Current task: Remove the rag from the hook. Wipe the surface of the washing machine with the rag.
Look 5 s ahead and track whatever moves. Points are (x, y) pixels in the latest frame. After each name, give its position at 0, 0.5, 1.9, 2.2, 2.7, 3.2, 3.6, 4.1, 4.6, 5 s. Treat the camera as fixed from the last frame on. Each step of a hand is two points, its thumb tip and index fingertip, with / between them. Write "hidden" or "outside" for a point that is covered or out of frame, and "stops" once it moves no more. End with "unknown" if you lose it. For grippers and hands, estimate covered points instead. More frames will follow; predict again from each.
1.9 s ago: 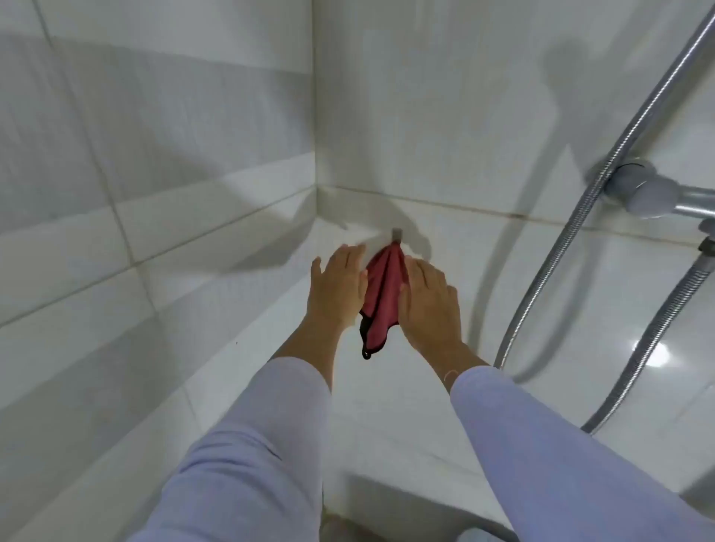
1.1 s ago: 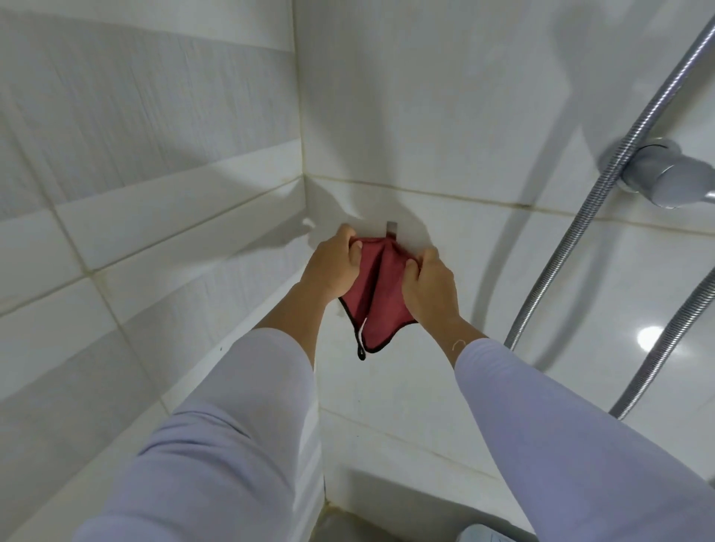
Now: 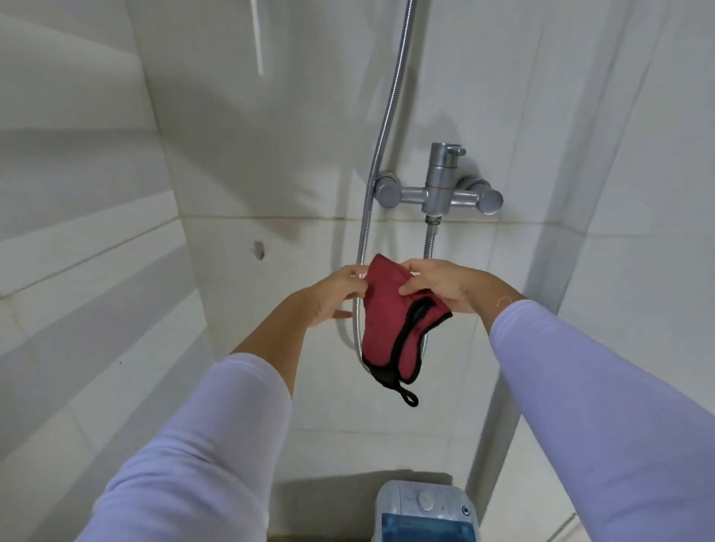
red rag with black trim: (395, 318) (474, 334) (467, 513) (478, 536) (490, 532) (472, 506) (463, 512) (467, 526) (473, 515) (477, 524)
left hand: (369, 293)/(377, 281) (454, 328)/(451, 340) (454, 487)/(453, 481) (442, 502)/(438, 492) (427, 522)/(418, 492) (419, 519)/(414, 494) (418, 517)/(413, 490) stops
right hand: (398, 294)/(388, 282) (491, 320)/(472, 304) (458, 507)/(457, 495) (474, 526)/(474, 516) (495, 523)/(494, 513) (477, 499)/(476, 491) (459, 496)/(454, 486) (471, 523)/(457, 520) (473, 501)/(460, 488) (475, 511)/(469, 505)

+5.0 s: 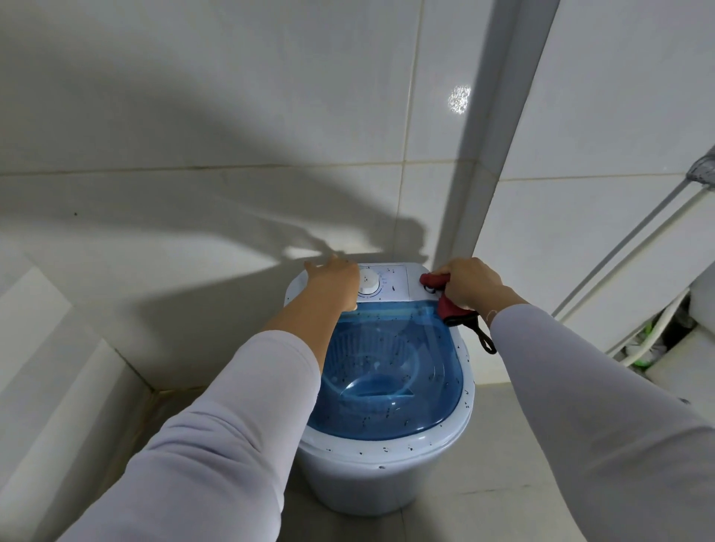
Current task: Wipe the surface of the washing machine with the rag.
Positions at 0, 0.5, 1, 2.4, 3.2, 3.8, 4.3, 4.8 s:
red rag with black trim: (447, 302) (456, 317) (466, 340) (481, 446) (466, 461) (418, 486) (353, 489) (414, 430)
left hand: (350, 302)/(347, 271) (349, 304)/(348, 271) (363, 310)/(341, 267) (373, 379)/(348, 301) (345, 391)/(316, 314) (345, 392)/(317, 316) (344, 390)/(317, 312) (336, 369)/(285, 317)
right hand: (444, 281)/(434, 281) (437, 298)/(447, 301) (435, 316)/(454, 319) (444, 412)/(467, 404) (440, 417)/(461, 421) (397, 449)/(412, 432) (328, 445)/(348, 424) (390, 415)/(385, 396)

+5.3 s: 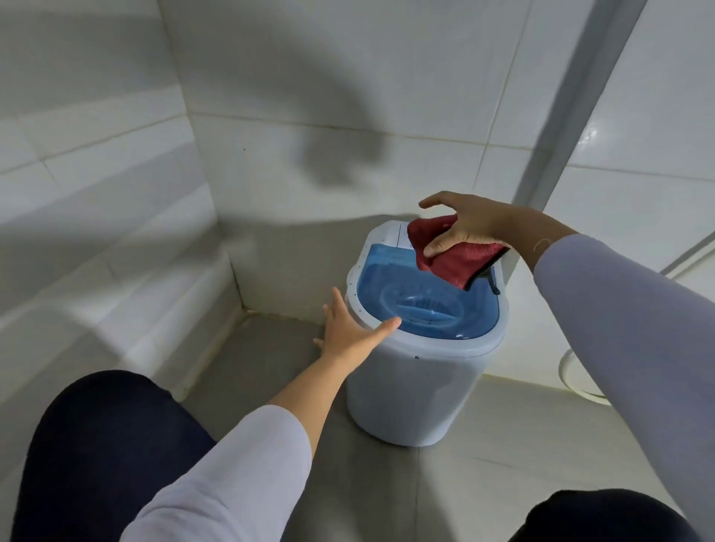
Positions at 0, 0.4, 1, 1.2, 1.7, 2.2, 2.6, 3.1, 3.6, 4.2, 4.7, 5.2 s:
red rag with black trim: (452, 256) (403, 275) (381, 312) (373, 311) (358, 282) (384, 249) (377, 239) (370, 248) (376, 236) (382, 225) (389, 223) (409, 218)
left hand: (399, 317)/(333, 287) (413, 321)/(330, 299) (404, 327)/(345, 314) (414, 321)/(344, 299) (416, 322)/(340, 300) (388, 308)/(323, 292) (355, 265)/(304, 251) (368, 270)/(324, 246) (367, 273)/(332, 235) (367, 272)/(340, 230) (368, 271)/(342, 231) (376, 236)/(359, 205)
right hand: (422, 253)/(417, 207) (389, 271)/(366, 262) (398, 304)/(365, 321) (392, 300)/(359, 319) (372, 273)/(339, 282) (386, 236)/(362, 236) (380, 221)/(352, 231) (384, 255)/(356, 251) (387, 241)/(364, 234) (382, 225)/(378, 222) (390, 224)/(377, 218) (408, 213)/(398, 208)

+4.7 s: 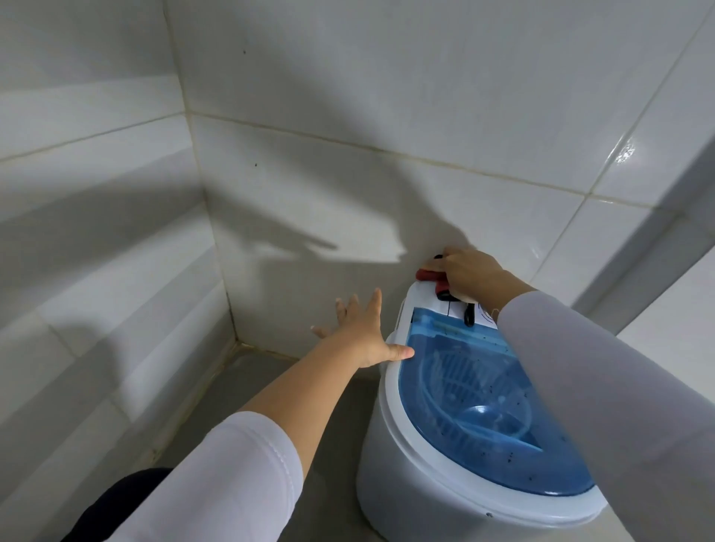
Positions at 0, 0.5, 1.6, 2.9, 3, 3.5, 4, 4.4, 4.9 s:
red rag with black trim: (438, 279) (465, 276) (463, 307) (495, 290) (502, 290) (534, 305) (536, 330) (528, 338) (533, 293)
left hand: (411, 350)/(376, 285) (421, 296)/(399, 250) (419, 300)/(403, 254) (443, 303)/(425, 250) stops
right hand: (440, 282)/(421, 269) (466, 270)/(450, 260) (478, 306)/(439, 310) (512, 282)/(476, 284) (522, 283)/(484, 282) (542, 300)/(512, 295) (533, 325)/(525, 331) (535, 333)/(503, 329) (551, 291)/(516, 284)

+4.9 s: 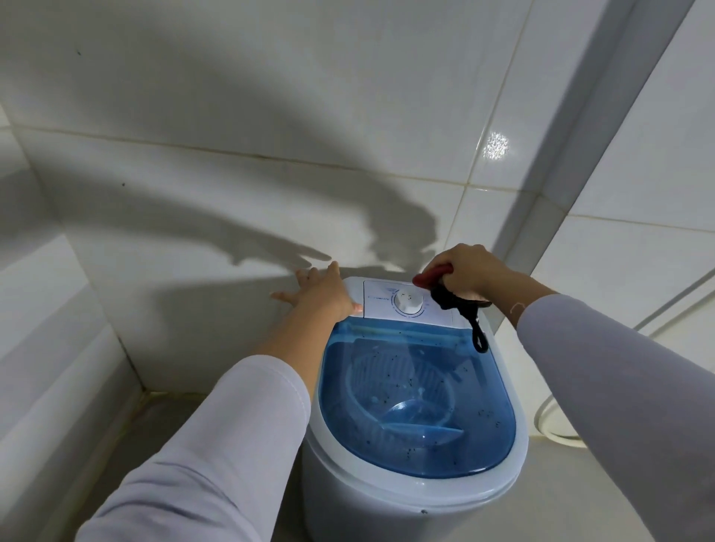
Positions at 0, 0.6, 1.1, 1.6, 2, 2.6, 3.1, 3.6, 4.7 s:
red rag with black trim: (437, 282) (414, 292) (433, 304) (348, 295) (328, 318) (329, 323) (356, 331) (394, 334) (441, 309)
left hand: (362, 308)/(331, 259) (362, 307)/(331, 259) (360, 304)/(326, 260) (324, 363)/(268, 312) (331, 401)/(281, 331) (328, 400)/(276, 329) (330, 398)/(280, 320) (328, 399)/(291, 320) (330, 396)/(295, 319)
right hand: (451, 276)/(422, 275) (423, 284)/(392, 281) (446, 299)/(411, 306) (362, 286)/(326, 284) (322, 329)/(319, 297) (344, 328)/(323, 316) (377, 334)/(352, 324) (413, 340)/(389, 324) (461, 313)/(437, 294)

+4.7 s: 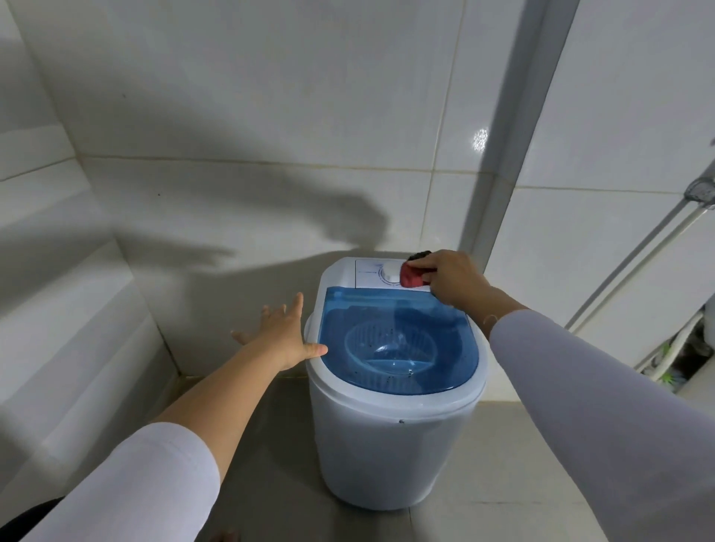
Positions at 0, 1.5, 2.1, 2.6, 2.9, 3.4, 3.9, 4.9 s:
red rag with black trim: (414, 273) (398, 312) (461, 319) (335, 320) (332, 330) (364, 332) (415, 328) (344, 328)
left hand: (326, 345)/(297, 289) (325, 343)/(290, 292) (326, 344)/(293, 286) (332, 357)/(289, 291) (332, 357)/(287, 293) (330, 356)/(289, 295) (331, 355)/(289, 293) (337, 371)/(285, 303)
right hand: (430, 274)/(411, 262) (422, 318)/(390, 306) (477, 321)/(453, 308) (357, 314)/(324, 303) (355, 330)/(324, 320) (390, 332)/(359, 325) (427, 334)/(409, 322) (365, 322)/(334, 306)

